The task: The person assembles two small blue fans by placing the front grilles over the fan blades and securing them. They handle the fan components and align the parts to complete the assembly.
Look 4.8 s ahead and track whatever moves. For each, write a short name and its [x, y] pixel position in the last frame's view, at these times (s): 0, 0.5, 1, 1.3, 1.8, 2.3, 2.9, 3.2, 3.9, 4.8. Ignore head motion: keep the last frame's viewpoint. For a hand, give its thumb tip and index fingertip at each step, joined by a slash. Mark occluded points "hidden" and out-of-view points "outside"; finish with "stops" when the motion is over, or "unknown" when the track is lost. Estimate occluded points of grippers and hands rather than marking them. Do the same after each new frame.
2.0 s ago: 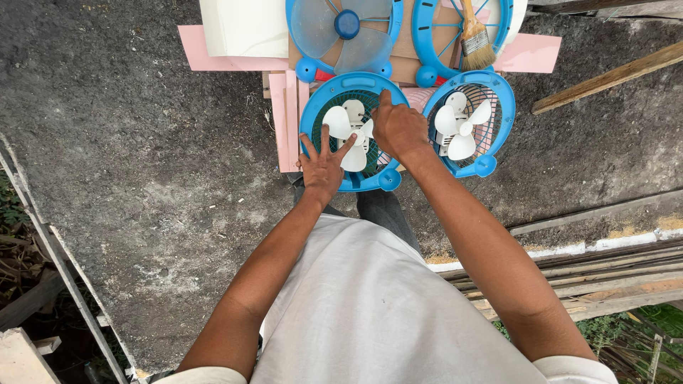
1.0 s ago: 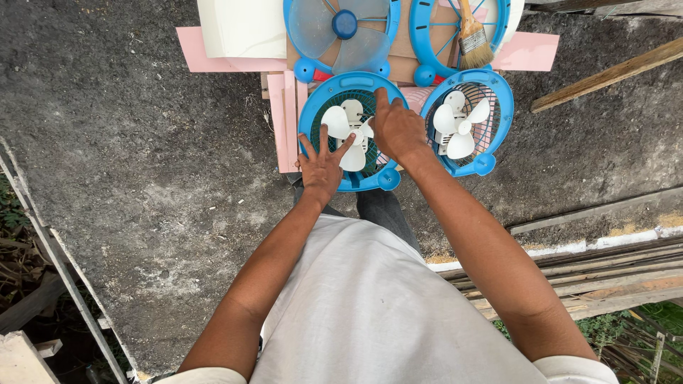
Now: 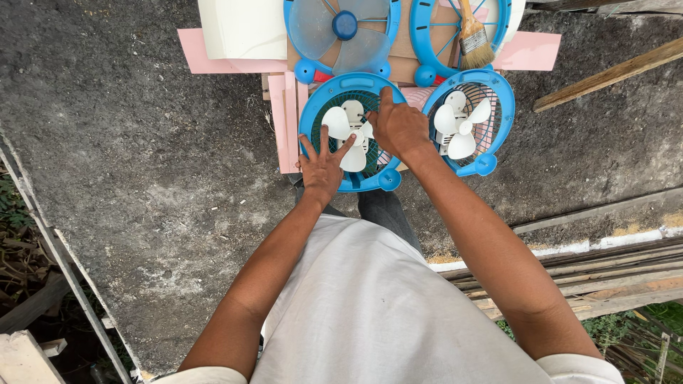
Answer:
thin black screwdriver: hidden hidden hidden [370, 113] [363, 113] [357, 111] stops
right hand: [374, 118]/[387, 99] [376, 125]/[389, 96] [375, 124]/[383, 103] [378, 120]/[382, 110] [366, 124]/[375, 110] [358, 119]/[364, 96] [363, 121]/[367, 93] [360, 120]/[369, 97] stops

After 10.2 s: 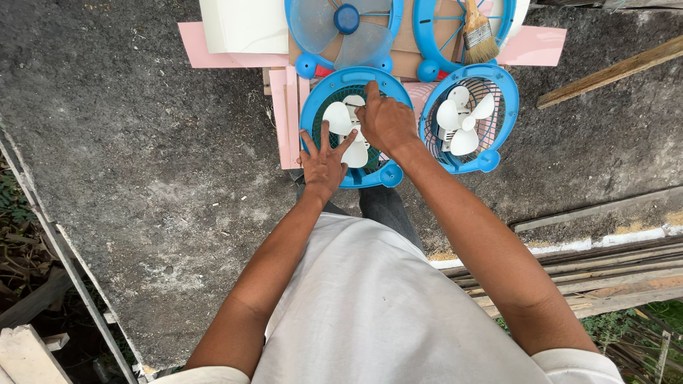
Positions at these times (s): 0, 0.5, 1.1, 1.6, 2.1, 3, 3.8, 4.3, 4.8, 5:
thin black screwdriver: [359, 107] [359, 106] [357, 106] [397, 142] [390, 163] hidden [429, 179] [434, 146] [438, 111] [438, 110]
left hand: [343, 168]/[356, 133] [342, 168]/[355, 133] [342, 169]/[355, 133] [355, 172]/[350, 133] [346, 170]/[350, 132] [335, 164]/[331, 119] [433, 162]/[428, 165] [436, 157]/[424, 160] [438, 122]/[424, 126] [440, 125]/[428, 130]
right hand: [360, 114]/[372, 91] [367, 115]/[371, 87] [367, 119]/[371, 97] [410, 154]/[414, 148] [397, 172]/[401, 166] [389, 164]/[396, 150] [429, 191]/[435, 179] [499, 165]/[505, 144] [458, 139]/[458, 113] [449, 140]/[448, 113]

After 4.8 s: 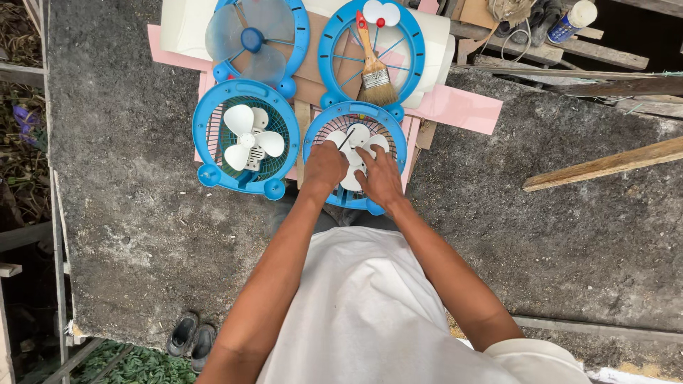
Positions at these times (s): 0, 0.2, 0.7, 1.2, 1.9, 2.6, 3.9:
left hand: [340, 152]/[331, 153] [344, 156]/[337, 159] [349, 157]/[340, 158] [353, 151]/[345, 147] [343, 148]/[336, 136] [350, 149]/[330, 131] [346, 139]/[326, 131]

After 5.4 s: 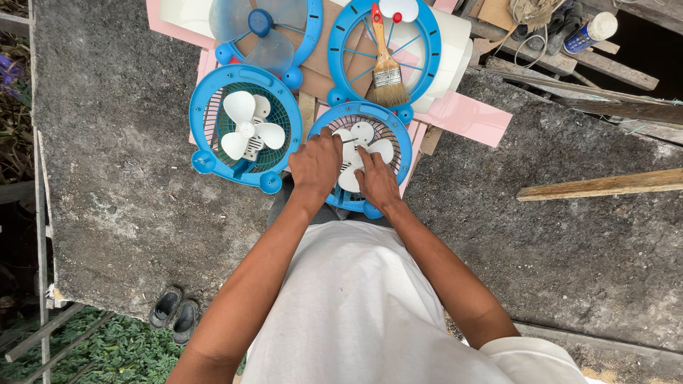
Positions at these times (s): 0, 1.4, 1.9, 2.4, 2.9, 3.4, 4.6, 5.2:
left hand: [337, 137]/[327, 144] [364, 150]/[344, 124] [363, 143]/[344, 136] [356, 157]/[344, 134] [352, 157]/[338, 133] [348, 156]/[343, 131] [366, 143]/[355, 123] [360, 158]/[345, 134]

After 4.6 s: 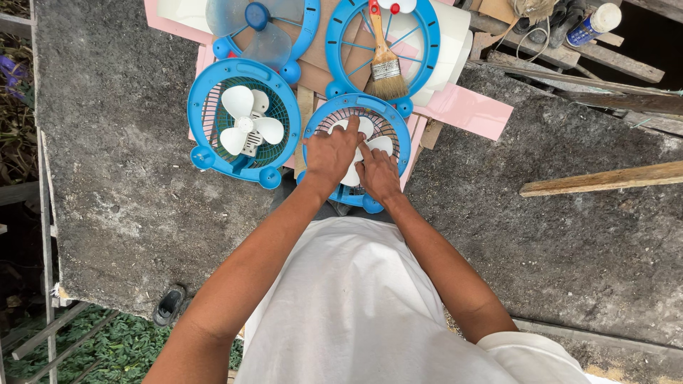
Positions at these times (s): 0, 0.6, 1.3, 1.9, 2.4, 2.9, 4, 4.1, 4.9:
left hand: [362, 139]/[351, 119] [356, 155]/[342, 131] [346, 157]/[340, 135] [353, 147]/[347, 136] [358, 149]/[343, 126] [349, 154]/[345, 129] [358, 158]/[351, 136] [353, 160]/[349, 136] [362, 156]/[355, 132]

